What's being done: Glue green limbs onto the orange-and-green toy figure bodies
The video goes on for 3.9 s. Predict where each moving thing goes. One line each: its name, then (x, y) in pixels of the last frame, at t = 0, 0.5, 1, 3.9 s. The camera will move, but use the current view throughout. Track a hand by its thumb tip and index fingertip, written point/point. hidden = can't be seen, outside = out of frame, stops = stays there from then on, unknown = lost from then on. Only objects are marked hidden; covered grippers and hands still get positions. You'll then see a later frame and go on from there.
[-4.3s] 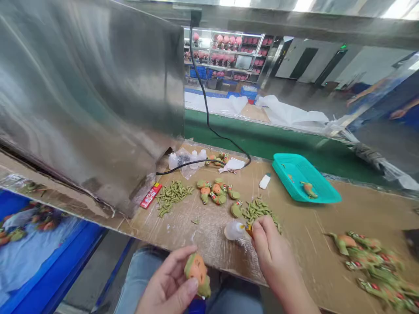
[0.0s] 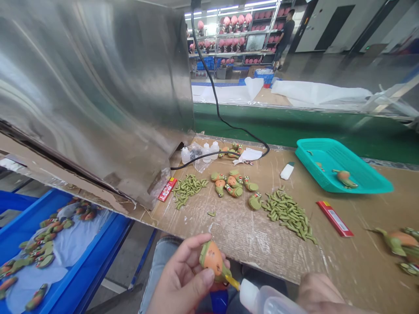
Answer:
orange-and-green toy figure: (213, 262) (213, 261) (208, 255) (221, 283)
clear glue bottle with yellow nozzle: hidden hidden (281, 269) (246, 213)
left hand: (213, 269)/(210, 237) (211, 269)/(209, 239) (207, 259)/(203, 233) (229, 305)/(216, 266)

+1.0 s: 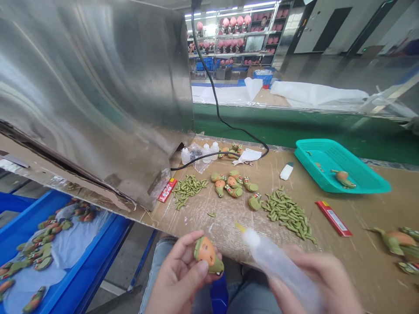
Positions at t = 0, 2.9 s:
orange-and-green toy figure: (208, 256) (222, 284)
clear glue bottle with yellow nozzle: (282, 269) (246, 213)
left hand: (207, 259)/(203, 234) (230, 305)/(217, 266)
right hand: (272, 265)/(280, 255) (244, 279)/(246, 306)

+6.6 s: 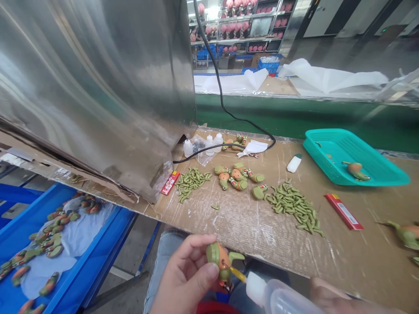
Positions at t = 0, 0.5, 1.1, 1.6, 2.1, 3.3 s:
orange-and-green toy figure: (219, 263) (213, 254) (192, 243) (201, 258) (219, 275) (228, 286)
clear glue bottle with yellow nozzle: hidden (286, 251) (246, 199) stops
small green toy limb: (236, 256) (227, 245) (205, 232) (215, 247) hidden hidden
small green toy limb: (215, 208) (215, 208) (219, 226) (224, 250) (228, 271) (238, 279)
left hand: (217, 263)/(214, 239) (212, 250)/(208, 233) (191, 237)/(188, 225) (199, 257)/(198, 236) (221, 281)/(215, 254) (234, 290)/(225, 265)

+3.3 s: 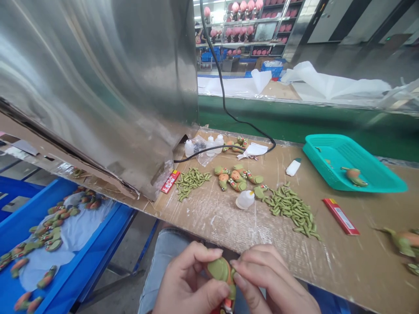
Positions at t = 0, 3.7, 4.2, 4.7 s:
orange-and-green toy figure: (223, 279) (368, 247) stops
orange-and-green toy figure: (223, 181) (207, 254) (207, 253) (202, 239)
clear glue bottle with yellow nozzle: (245, 200) hidden hidden (261, 238)
left hand: (229, 284)/(221, 260) (204, 257)/(205, 234) (204, 255)/(205, 233) (201, 236)/(198, 221)

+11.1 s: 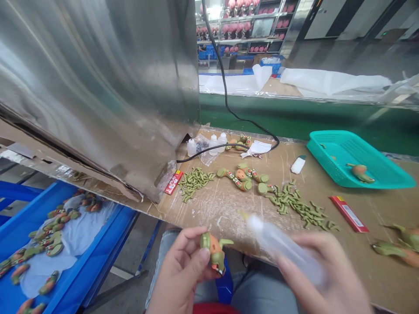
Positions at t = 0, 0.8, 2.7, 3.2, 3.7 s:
orange-and-green toy figure: (213, 251) (180, 251) (226, 295) (270, 268) outside
clear glue bottle with yellow nozzle: (287, 250) (255, 204) stops
small green toy limb: (227, 242) (195, 239) hidden hidden hidden
left hand: (212, 244)/(207, 231) (180, 245)/(179, 232) (233, 310)/(224, 273) (252, 243)/(244, 237) (235, 177)/(236, 171)
right hand: (277, 251)/(285, 241) (192, 194)/(192, 196) unknown

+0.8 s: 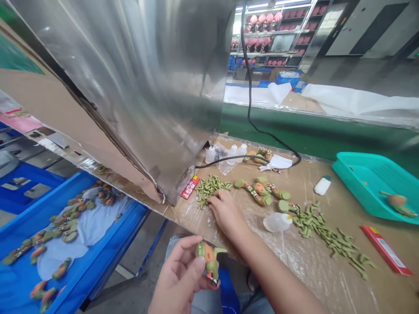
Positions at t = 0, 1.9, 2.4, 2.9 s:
orange-and-green toy figure: (209, 261) outside (300, 296) outside
left hand: (206, 253)/(203, 240) outside/(259, 293) (279, 265)/(269, 256) (256, 191)/(257, 184)

